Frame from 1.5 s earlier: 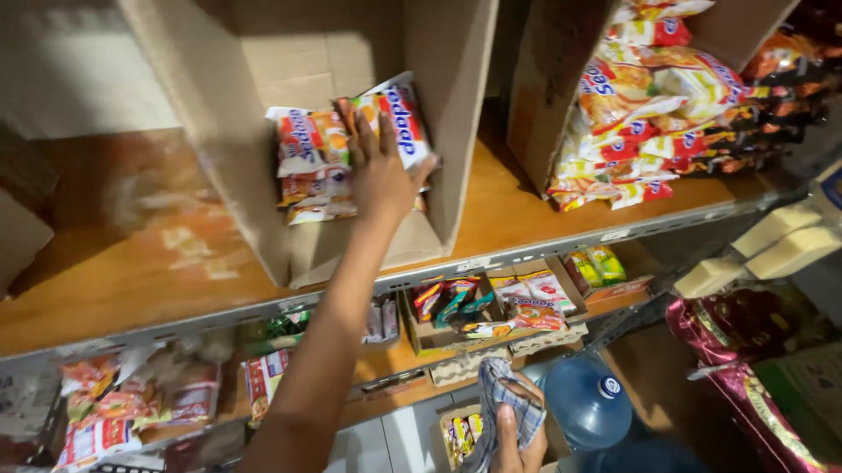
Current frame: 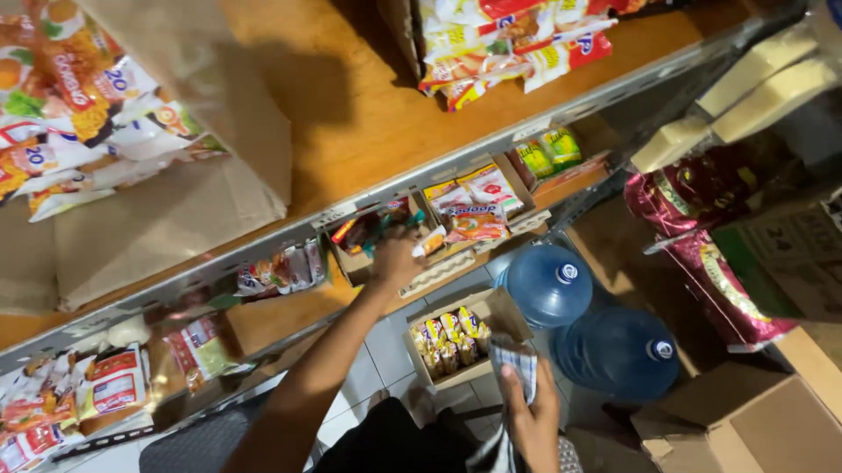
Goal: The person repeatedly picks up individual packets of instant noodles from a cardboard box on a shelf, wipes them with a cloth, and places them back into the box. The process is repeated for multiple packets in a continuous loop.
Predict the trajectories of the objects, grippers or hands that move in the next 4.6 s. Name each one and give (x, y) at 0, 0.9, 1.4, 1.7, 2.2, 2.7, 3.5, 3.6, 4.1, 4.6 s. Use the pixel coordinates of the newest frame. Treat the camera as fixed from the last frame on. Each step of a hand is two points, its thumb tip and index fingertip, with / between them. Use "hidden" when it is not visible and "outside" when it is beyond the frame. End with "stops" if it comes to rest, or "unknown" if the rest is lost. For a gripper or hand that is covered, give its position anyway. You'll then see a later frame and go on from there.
checkered cloth: (510, 381) (364, 329) (351, 393) (416, 359) (354, 381) (404, 365) (461, 391) (448, 365) (443, 352) (435, 330)
Mie Sedaap noodle packet: (429, 242) (410, 299) (373, 318) (369, 337) (413, 299) (404, 315) (410, 337) (405, 323) (387, 363) (399, 377)
left hand: (421, 263)/(415, 237) (344, 334)/(366, 323) (318, 345)/(349, 368) (316, 360)/(358, 328) (369, 354)/(385, 344) (365, 350)/(398, 329) (338, 325)/(338, 300) (336, 328)/(357, 301) (358, 352)/(402, 340) (381, 373)/(405, 324)
right hand: (507, 370)/(512, 356) (362, 361)/(362, 329) (352, 428)/(337, 402) (408, 387)/(413, 354) (343, 419)/(339, 391) (396, 395)/(400, 366) (458, 358)/(471, 337) (431, 376)/(435, 362) (434, 358)/(454, 333) (419, 347)/(429, 324)

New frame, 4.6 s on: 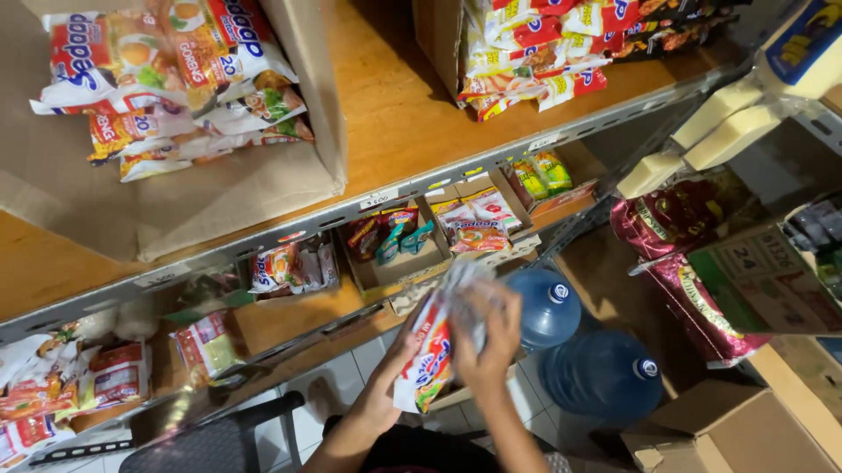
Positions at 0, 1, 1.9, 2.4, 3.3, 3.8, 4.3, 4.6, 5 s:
checkered cloth: (468, 300) (458, 324) (445, 352) (444, 336) (422, 391) (396, 400) (395, 387) (456, 394) (450, 378)
Mie Sedaap noodle packet: (429, 348) (412, 339) (389, 317) (421, 336) (435, 309) (418, 322) (408, 316) (422, 337) (413, 348)
left hand: (416, 340)/(434, 303) (391, 336)/(414, 323) (362, 326)/(381, 298) (406, 347)/(403, 301) (385, 343)/(429, 334) (378, 328)/(397, 292) (368, 320)/(395, 291) (377, 335)/(385, 290) (411, 348)/(382, 286)
right hand: (452, 315)/(464, 293) (443, 352)/(451, 319) (432, 365)/(440, 348) (425, 362)/(435, 337) (417, 411)/(421, 391) (394, 422)/(382, 404) (400, 403)/(397, 382) (461, 345)/(464, 320) (432, 384)/(442, 353)

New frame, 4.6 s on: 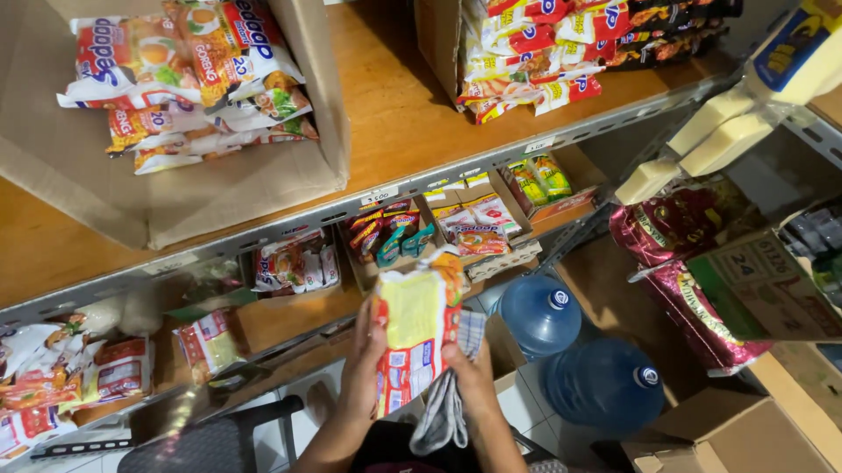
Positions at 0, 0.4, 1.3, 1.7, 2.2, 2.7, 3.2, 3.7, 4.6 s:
checkered cloth: (450, 392) (441, 371) (448, 322) (452, 343) (435, 364) (425, 347) (437, 334) (440, 341) (442, 345)
Mie Sedaap noodle packet: (414, 331) (403, 338) (397, 352) (376, 339) (394, 323) (354, 279) (124, 22) (100, 23) (100, 23)
left hand: (370, 328)/(380, 287) (402, 340)/(377, 282) (377, 331)/(410, 317) (327, 339)/(368, 305) (388, 339)/(392, 297) (359, 320)/(331, 255) (184, 20)/outside (255, 184)/(247, 167) (314, 183)/(319, 170)
right hand: (455, 342)/(459, 319) (423, 376)/(433, 346) (428, 340)/(438, 319) (439, 334)/(449, 308) (405, 404)/(423, 365) (428, 350)/(429, 331) (435, 338)/(435, 323) (440, 319)/(441, 304) (438, 345)/(440, 331)

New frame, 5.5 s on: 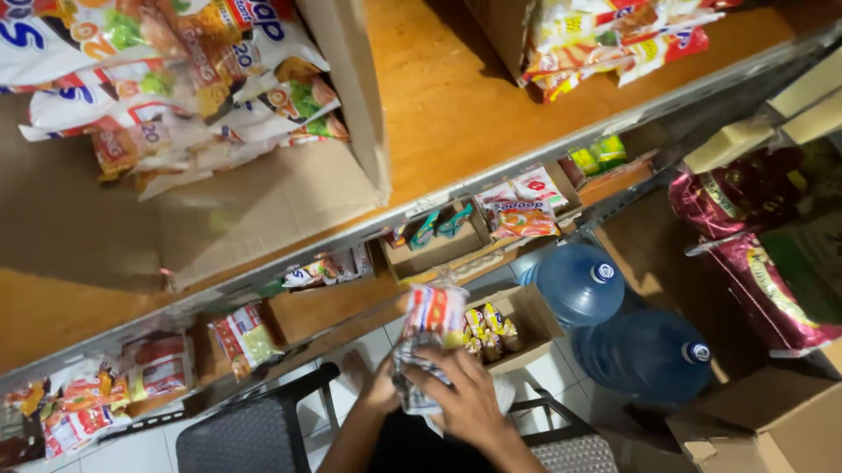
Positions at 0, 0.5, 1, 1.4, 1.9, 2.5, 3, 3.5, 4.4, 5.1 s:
checkered cloth: (418, 374) (422, 392) (447, 400) (462, 411) (464, 409) (545, 371) (575, 384) (492, 404) (486, 423) (554, 367)
Mie Sedaap noodle packet: (433, 319) (434, 318) (424, 313) (473, 325) (490, 333) (471, 360) (472, 385) (483, 343) (484, 335) (498, 376)
left hand: (400, 337)/(428, 335) (400, 346)/(427, 337) (379, 340)/(425, 306) (428, 343)/(469, 340) (452, 366)/(481, 347) (456, 359)/(489, 341) (444, 370)/(458, 332) (450, 324)/(504, 332) (460, 349)/(484, 325) (475, 346)/(507, 324)
right hand: (429, 393)/(419, 362) (424, 406)/(415, 398) (440, 429)/(436, 409) (455, 434)/(452, 419) (465, 427)/(462, 410) (521, 393)/(528, 380) (549, 389)/(557, 374) (492, 432)/(476, 413) (486, 420)/(498, 404) (526, 376)/(546, 356)

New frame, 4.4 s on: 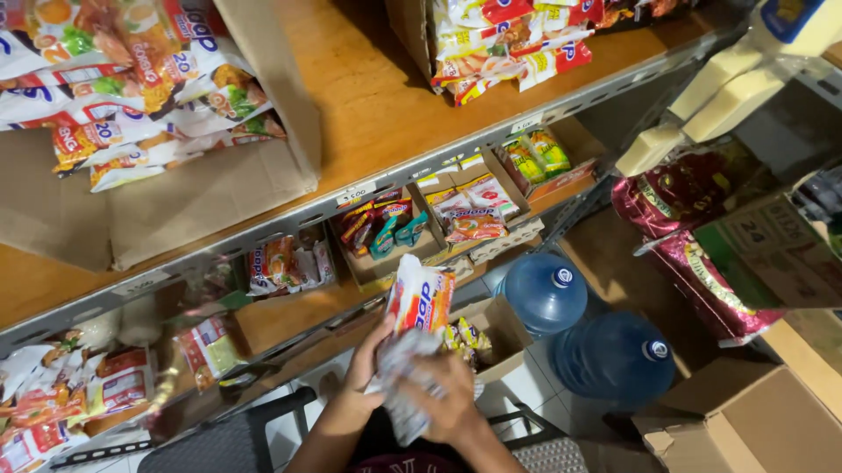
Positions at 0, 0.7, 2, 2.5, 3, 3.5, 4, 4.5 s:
checkered cloth: (409, 378) (461, 316) (451, 317) (453, 320) (476, 315) (457, 356) (515, 310) (472, 390)
Mie Sedaap noodle packet: (416, 309) (425, 340) (414, 318) (423, 373) (420, 345) (390, 315) (453, 376) (436, 359)
left hand: (391, 321)/(417, 301) (399, 312)/(433, 295) (378, 325)/(419, 307) (412, 339)/(439, 309) (385, 328)/(431, 317) (342, 313)/(384, 285) (430, 357)/(461, 313) (395, 345)/(430, 314)
right hand: (411, 378)/(417, 359) (440, 329)/(452, 304) (440, 333)/(444, 300) (439, 338)/(449, 309) (462, 320)/(472, 298) (449, 344)/(458, 325) (503, 308)/(512, 293) (483, 330)/(484, 307)

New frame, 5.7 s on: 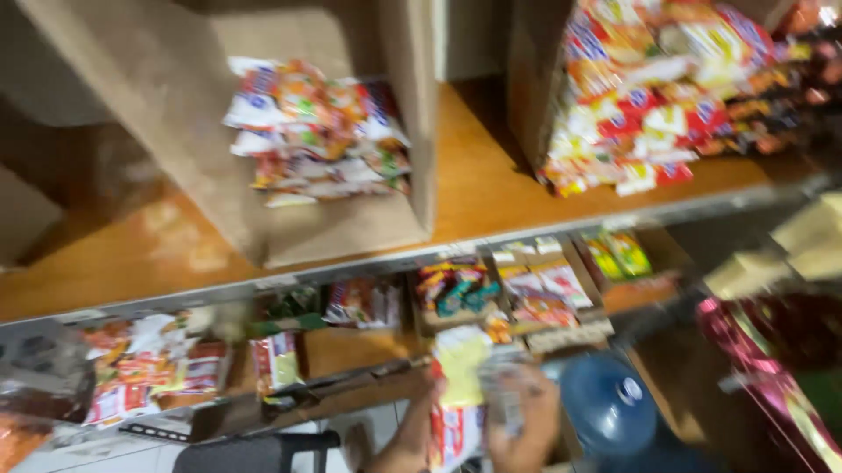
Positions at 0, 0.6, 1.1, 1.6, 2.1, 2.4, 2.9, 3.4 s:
checkered cloth: (503, 392) (477, 389) (509, 392) (487, 395) (487, 419) (496, 431) (466, 423) (451, 421)
Mie Sedaap noodle packet: (458, 394) (391, 321) (375, 82) (363, 97) (363, 108) stops
left hand: (440, 382)/(462, 369) (373, 339)/(359, 291) (386, 76)/(361, 67) (378, 148)/(383, 96) (384, 139)/(380, 102) (452, 370)/(468, 357) (368, 316)/(353, 303) (365, 297)/(366, 295)
right hand: (494, 396)/(506, 377) (477, 402)/(479, 389) (509, 406)/(509, 395) (481, 411)/(489, 394) (481, 407)/(485, 383) (473, 417)/(494, 381) (463, 414)/(465, 393) (441, 421)/(447, 397)

